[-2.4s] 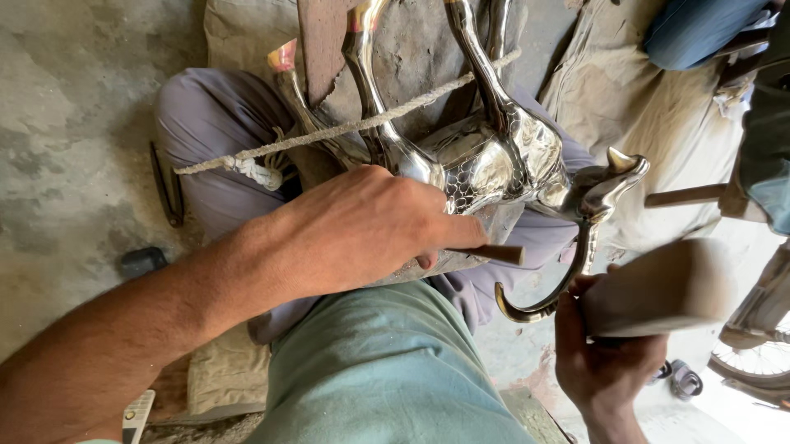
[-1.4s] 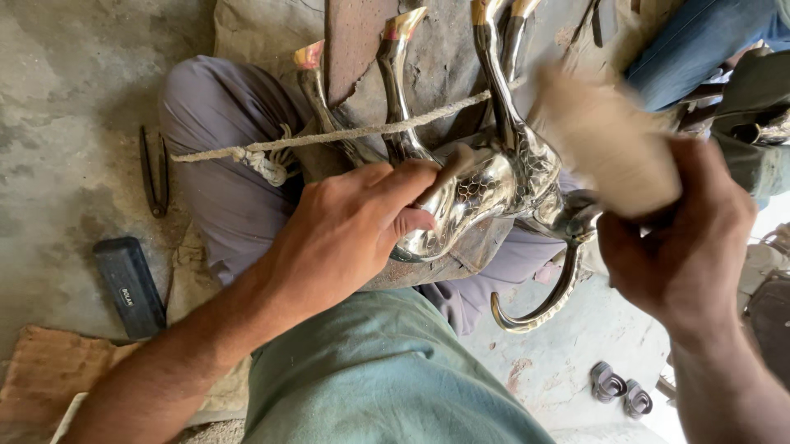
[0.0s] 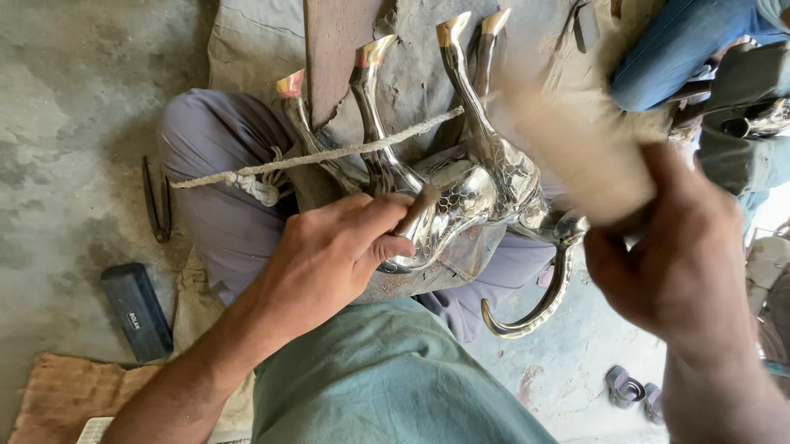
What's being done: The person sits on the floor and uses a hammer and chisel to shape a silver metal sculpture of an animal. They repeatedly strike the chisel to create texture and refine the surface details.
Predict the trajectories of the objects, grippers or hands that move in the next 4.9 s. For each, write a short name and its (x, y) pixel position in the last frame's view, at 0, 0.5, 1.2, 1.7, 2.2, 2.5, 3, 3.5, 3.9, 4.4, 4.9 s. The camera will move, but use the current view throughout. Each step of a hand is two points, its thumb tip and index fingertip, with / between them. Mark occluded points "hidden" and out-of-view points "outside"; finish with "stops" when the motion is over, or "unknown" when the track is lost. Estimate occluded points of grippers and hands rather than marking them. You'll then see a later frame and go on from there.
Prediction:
small chisel with wooden handle: (417, 210) (469, 262) (338, 219) (299, 253) (345, 255) (373, 256) (413, 293) (444, 212) (449, 216) (463, 195) (520, 177)
wooden mallet stick: (583, 154) (555, 271) (539, 205) (377, 208) (351, 240) (509, 246) (533, 309) (604, 223) (589, 169) (561, 142) (627, 148)
left hand: (408, 244)/(408, 212) (417, 260)/(464, 243) (364, 253)/(347, 224) (335, 260)/(315, 255) (358, 264)/(349, 253) (375, 272)/(368, 251) (398, 282)/(405, 271) (473, 223)/(446, 206) (481, 225)/(452, 217) (488, 208)/(463, 205) (498, 200)/(508, 173)
right hand: (630, 197)/(608, 159) (572, 272)/(592, 252) (538, 193)/(539, 185) (284, 212)/(324, 182) (453, 221)/(434, 208) (571, 258)/(559, 229) (555, 293)/(562, 278) (607, 222)/(595, 189) (637, 182)/(629, 150) (650, 134)/(631, 116) (636, 194)/(633, 155)

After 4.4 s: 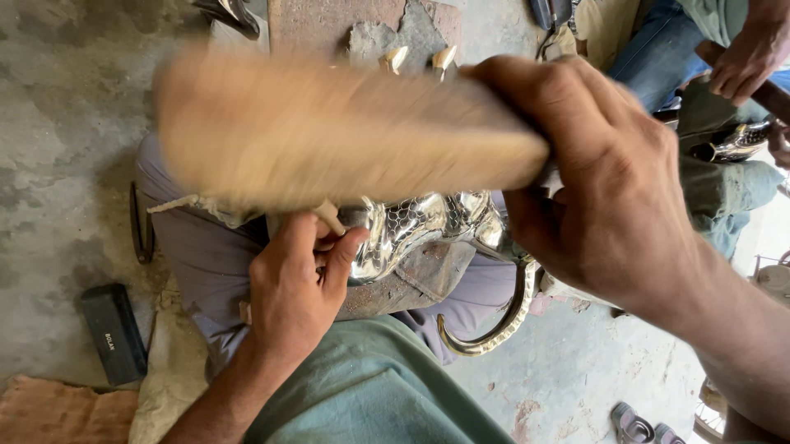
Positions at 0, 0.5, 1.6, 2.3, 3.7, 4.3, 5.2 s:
small chisel with wooden handle: (331, 218) (409, 195) (346, 204) (300, 223) (295, 212) (251, 222) (306, 190)
wooden mallet stick: (395, 136) (539, 157) (470, 170) (370, 164) (372, 151) (356, 123) (400, 127)
left hand: (363, 235)/(335, 231) (384, 224)/(395, 190) (360, 229)/(343, 202) (326, 228)/(305, 229) (314, 226)/(298, 216) (282, 227)/(269, 232) (318, 213)/(307, 205)
right hand: (518, 122)/(476, 94) (557, 215)/(545, 166) (493, 159)/(476, 131) (385, 128)/(357, 108) (399, 131)/(380, 113) (342, 100)/(330, 86) (452, 119)/(435, 98)

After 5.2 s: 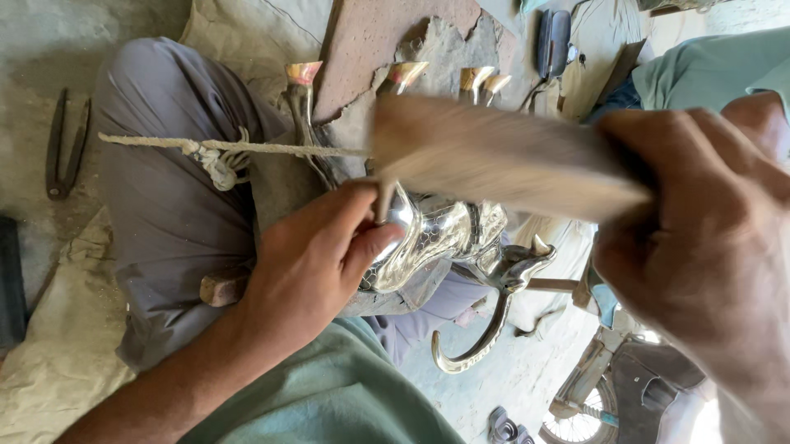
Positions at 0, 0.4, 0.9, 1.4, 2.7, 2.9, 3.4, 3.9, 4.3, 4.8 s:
small chisel with wooden handle: (384, 201) (451, 195) (441, 185) (346, 198) (365, 166) (395, 176) (383, 168) (182, 98) (267, 74) (275, 303)
wooden mallet stick: (543, 166) (520, 197) (569, 181) (461, 149) (525, 124) (517, 150) (498, 110) (622, 264) (411, 364) (413, 366)
silver horned animal sculpture: (438, 232) (438, 232) (438, 232) (438, 232) (438, 232) (438, 232) (438, 232) (438, 232) (405, 220) (386, 204)
left hand: (395, 234)/(378, 219) (408, 213)/(433, 188) (401, 206)/(415, 186) (370, 228)/(348, 209) (356, 205)/(357, 171) (366, 206)/(377, 185) (353, 208)/(357, 194) (222, 139)/(208, 147) (286, 84)/(273, 85) (310, 310)/(297, 274)
right hand: (621, 182)/(620, 155) (554, 239)/(555, 211) (564, 214)/(580, 182) (550, 129)/(538, 101) (566, 129)/(560, 106) (532, 190)/(529, 163) (536, 140)/(528, 101) (554, 277)/(579, 267) (457, 321)/(444, 318) (413, 356)/(404, 338)

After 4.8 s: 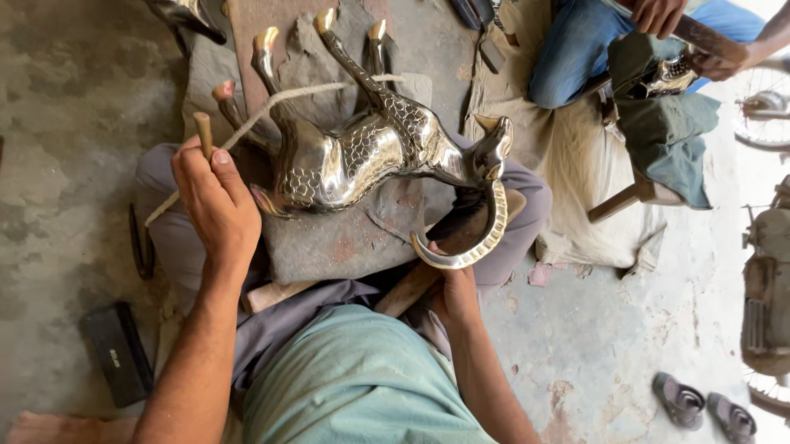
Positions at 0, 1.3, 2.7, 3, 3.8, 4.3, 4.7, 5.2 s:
small chisel with wooden handle: (205, 136) (238, 160) (201, 149) (208, 137) (216, 132) (204, 129) (240, 188) (223, 181)
wooden mallet stick: (444, 257) (489, 217) (504, 169) (547, 106) (186, 35) (332, 122) (333, 162) (335, 219)
silver horned animal sculpture: (368, 150) (364, 162) (386, 154) (360, 147) stops
left hand: (226, 126)/(219, 120) (250, 154)/(240, 145) (240, 150)/(209, 136) (249, 141)/(217, 130) (247, 132)/(228, 127) (246, 134)/(226, 128) (282, 184)/(265, 184) (258, 193)/(232, 177)
right hand: (437, 244)/(425, 237) (456, 234)/(463, 225) (485, 161)/(482, 163) (513, 129)/(531, 121) (279, 15)/outside (373, 131)/(348, 88) (358, 400)/(287, 354) (373, 315)/(331, 235)

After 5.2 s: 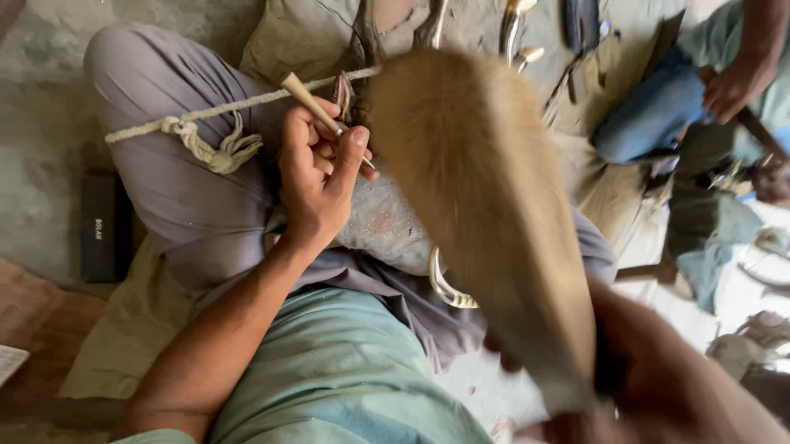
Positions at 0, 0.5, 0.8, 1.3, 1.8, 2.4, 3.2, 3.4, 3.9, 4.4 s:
small chisel with wooden handle: (316, 110) (337, 107) (308, 81) (311, 102) (332, 115) (359, 104) (403, 86) (447, 152) (458, 207) (453, 182)
wooden mallet stick: (500, 234) (539, 157) (541, 86) outside outside (558, 101) (576, 266) (552, 281) (573, 332) (579, 312)
left hand: (348, 142)/(330, 110) (378, 126)/(361, 107) (350, 104)/(326, 78) (352, 114)/(333, 104) (358, 122)/(341, 112) (391, 136)/(402, 92) (402, 130)/(407, 90) (425, 176)/(463, 141) (438, 177)/(468, 168) (426, 160)/(449, 160)
right hand: (513, 386)/(482, 252) (526, 227)/(548, 187) (536, 172)/(566, 93) outside outside (597, 94)/(604, 46) (518, 290)/(556, 286) (484, 314)/(526, 290) (468, 325)/(505, 324) (485, 288)/(582, 289)

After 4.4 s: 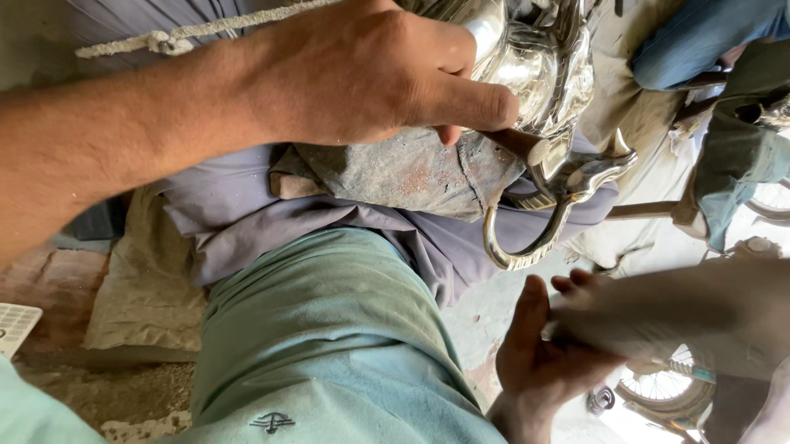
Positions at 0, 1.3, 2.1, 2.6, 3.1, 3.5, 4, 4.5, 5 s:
small chisel with wooden handle: (516, 143) hidden hidden (559, 111) (540, 121) (431, 6) outside outside outside
wooden mallet stick: (667, 318) (573, 46) (618, 239) (706, 201) (732, 199) (658, 146) outside (733, 22) (717, 193)
left hand: (478, 110)/(513, 112) (438, 96)/(429, 78) (468, 98)/(490, 102) (506, 93)/(551, 78) (476, 84)/(558, 84) (473, 68)/(462, 30) (450, 92)/(426, 66) (429, 109)/(436, 74) (505, 54)/(506, 18)
right hand: (537, 273)/(674, 290) (766, 107)/outside (635, 218)/(691, 214) (613, 235)/(675, 216) (659, 219)/(715, 199) (741, 206)/(783, 146) outside outside (692, 221)/(763, 178)

